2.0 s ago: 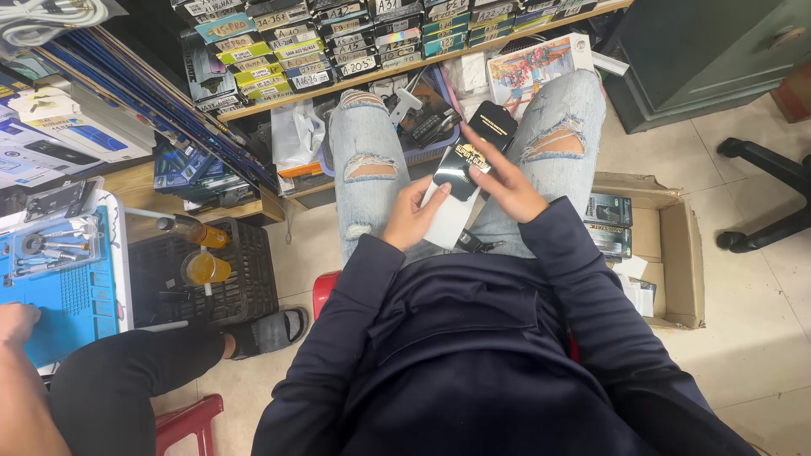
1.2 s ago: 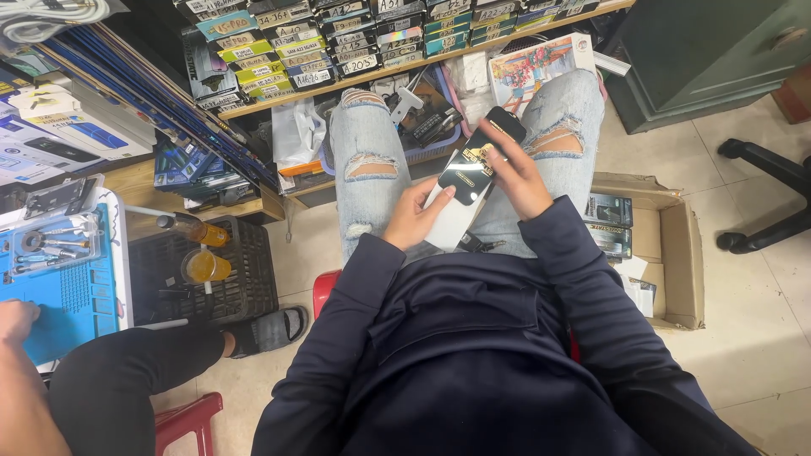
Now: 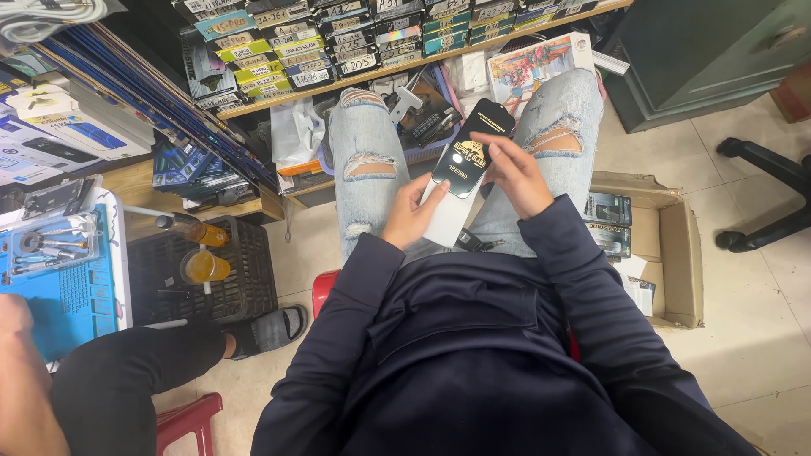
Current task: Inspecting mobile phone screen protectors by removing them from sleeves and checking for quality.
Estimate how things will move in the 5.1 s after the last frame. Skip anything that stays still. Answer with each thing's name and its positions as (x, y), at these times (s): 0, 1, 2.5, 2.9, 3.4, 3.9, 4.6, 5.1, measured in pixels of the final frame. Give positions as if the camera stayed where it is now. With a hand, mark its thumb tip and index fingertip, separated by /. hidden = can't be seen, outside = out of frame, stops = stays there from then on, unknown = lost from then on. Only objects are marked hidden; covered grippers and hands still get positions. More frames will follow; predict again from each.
black screen protector with gold logo: (473, 148) (451, 132) (512, 130) (507, 131) (488, 141) (480, 141) (470, 147) (462, 157)
white paper sleeve: (447, 218) (438, 207) (454, 199) (452, 198) stops
left hand: (452, 183)/(457, 186) (436, 172)/(442, 175) (452, 184)/(451, 185) (447, 180)/(450, 183) (446, 178)/(450, 181) stops
right hand: (493, 146)/(477, 135) (456, 192)/(438, 168) (517, 132)/(516, 130) (509, 134)/(511, 130) (491, 149)/(514, 111) (480, 158)/(502, 110) (475, 168)/(483, 126) (470, 174)/(468, 150)

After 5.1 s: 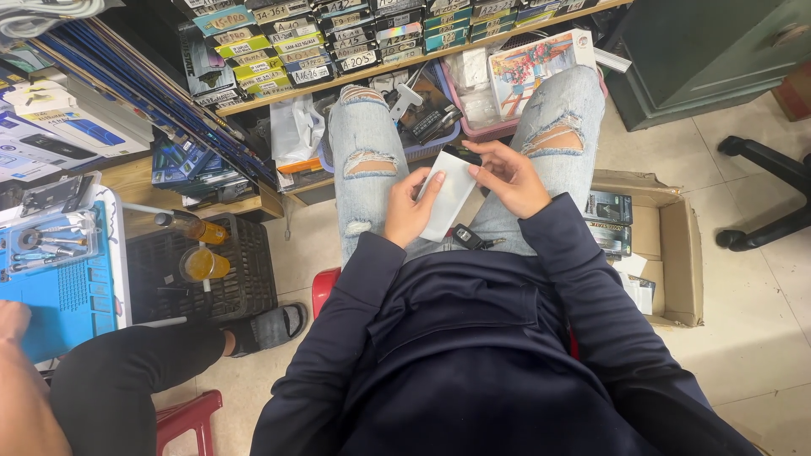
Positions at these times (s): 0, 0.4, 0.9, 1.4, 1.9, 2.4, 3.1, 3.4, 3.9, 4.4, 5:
white paper sleeve: (446, 196) (447, 195) (461, 194) (469, 179) (669, 161) (622, 291) (614, 302) (613, 297) (606, 296) (597, 299) (591, 293)
stack of white sleeves: (640, 293) (640, 293) (640, 293) (640, 293) (640, 293) (640, 293) (640, 293) (640, 293) (642, 220) (632, 226) (625, 220)
left hand: (441, 176)/(445, 177) (441, 176)/(445, 178) (452, 182)/(455, 182) (443, 173)/(451, 177) (441, 172)/(460, 187) (472, 171)/(477, 164) (440, 70)/(435, 68) (466, 74)/(463, 78) (478, 76)/(477, 78) (474, 84)/(472, 85) (471, 85)/(471, 86)
right hand: (470, 172)/(468, 147) (465, 174)/(459, 155) (474, 165)/(472, 145) (475, 161)/(480, 142) (699, 157)/(696, 148) (638, 293)/(651, 294) (620, 296)/(655, 306) (607, 291)/(650, 294) (602, 286)/(651, 303) (594, 290)/(645, 308) (591, 286)/(616, 296)

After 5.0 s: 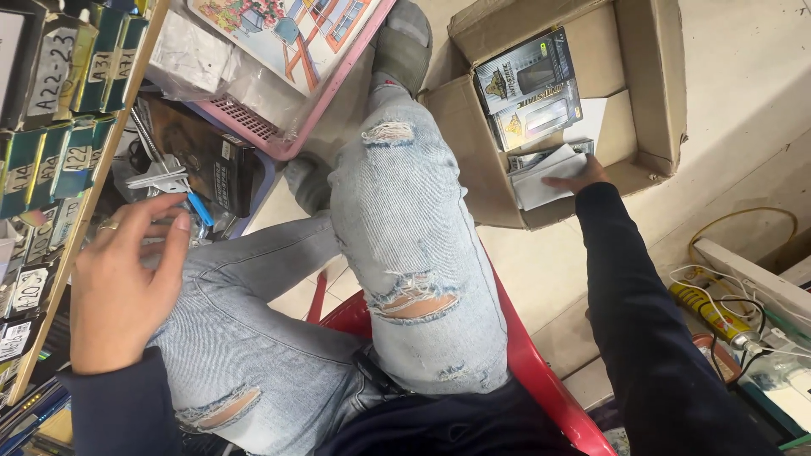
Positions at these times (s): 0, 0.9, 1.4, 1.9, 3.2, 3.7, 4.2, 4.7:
stack of white sleeves: (547, 176) outside outside (60, 422) (8, 396) outside (29, 396) (26, 391)
silver and black screen protector box: hidden (506, 228) (506, 228) (554, 170) (435, 129) (92, 349) (173, 355) (161, 386)
left hand: (180, 221)/(183, 204) outside/(284, 425) outside/(297, 304) outside outside outside outside outside
right hand: (544, 181)/(579, 160) outside/(501, 425) (386, 365)/(363, 306) (546, 204)/(551, 162) (501, 124)/(717, 42) (171, 349)/(99, 283) (225, 387)/(148, 326) (203, 412)/(120, 338)

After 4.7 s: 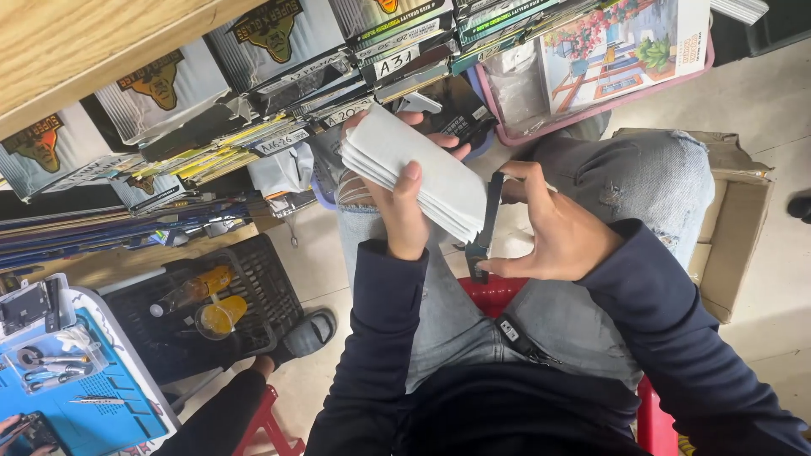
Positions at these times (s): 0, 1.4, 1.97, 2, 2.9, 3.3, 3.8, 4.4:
stack of white sleeves: (414, 172) (519, 174) hidden hidden hidden hidden hidden hidden
silver and black screen protector box: (485, 228) (516, 186) (512, 164) (512, 164) (510, 158) (509, 158) (504, 161) (512, 169)
left hand: (419, 162)/(360, 109) (526, 232)/(526, 128) (512, 216)/(500, 116) (509, 211)/(496, 116) (497, 200)/(495, 113) (495, 197)/(496, 113) (501, 198)/(495, 113) (507, 204)/(503, 122)
right hand: (487, 267)/(500, 176) (506, 226)/(558, 126) (588, 191)/(576, 104) (592, 180)/(571, 107) (582, 160)/(582, 95) (581, 156)/(574, 100) (563, 165)/(548, 129) (567, 150)/(551, 103)

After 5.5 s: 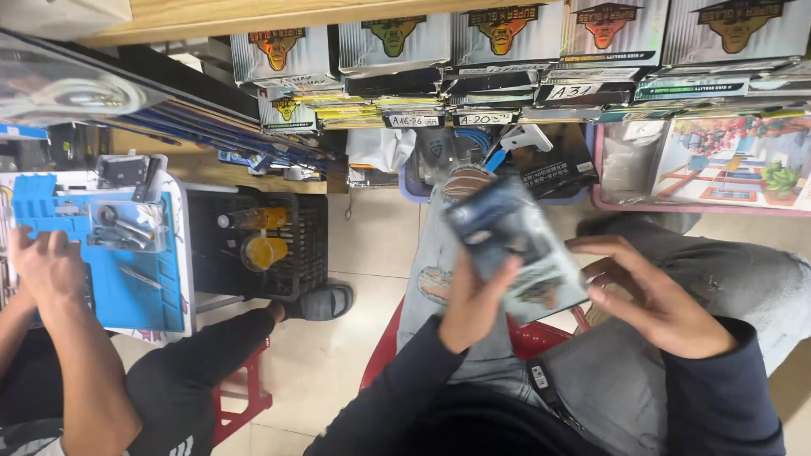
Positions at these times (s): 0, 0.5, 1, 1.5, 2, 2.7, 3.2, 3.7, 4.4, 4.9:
silver and black screen protector box: (514, 250) (305, 177) (289, 156) (297, 159) (296, 157) (279, 119) stops
silver and black screen protector box: hidden hidden hidden hidden hidden hidden (766, 355) (766, 355) (766, 355) (785, 350)
left hand: (516, 258)/(512, 231) (305, 187)/(281, 157) (283, 160)/(283, 141) (288, 160)/(280, 138) (286, 156)/(271, 161) (271, 187)/(265, 170) (287, 146)/(272, 142) (400, 189)/(404, 184) (541, 215)/(532, 189) (557, 214)/(556, 186)
right hand: (591, 293)/(570, 251) (600, 259)/(585, 233) (601, 257)/(586, 233) (599, 257)/(585, 232) (600, 257)/(586, 233) (605, 251)/(593, 226) (618, 260)/(604, 234) (777, 266)/(762, 242) (673, 354)/(666, 359) (655, 346)/(678, 344)

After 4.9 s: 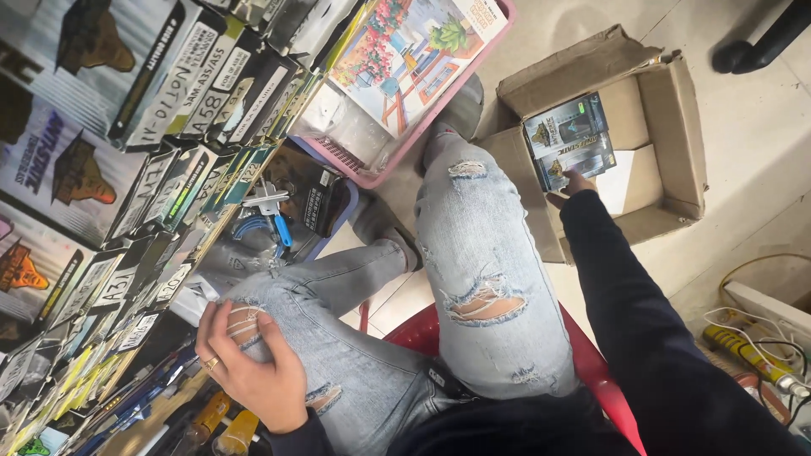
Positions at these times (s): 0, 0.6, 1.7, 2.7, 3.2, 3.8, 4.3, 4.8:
silver and black screen protector box: (577, 163) (579, 155) (610, 171) hidden outside outside outside hidden
left hand: (260, 318)/(231, 305) (259, 322)/(230, 309) (239, 341)/(209, 329) (289, 314)/(250, 317) (321, 290)/(247, 289) (330, 301)/(282, 282) (339, 312)/(283, 286) outside/(145, 397)
right hand: (549, 198)/(564, 175) (589, 162)/(592, 156) (683, 123)/(661, 115) (356, 294)/(366, 329) (325, 315)/(318, 308) (338, 302)/(317, 290) (339, 338)/(324, 265) (389, 262)/(367, 234)

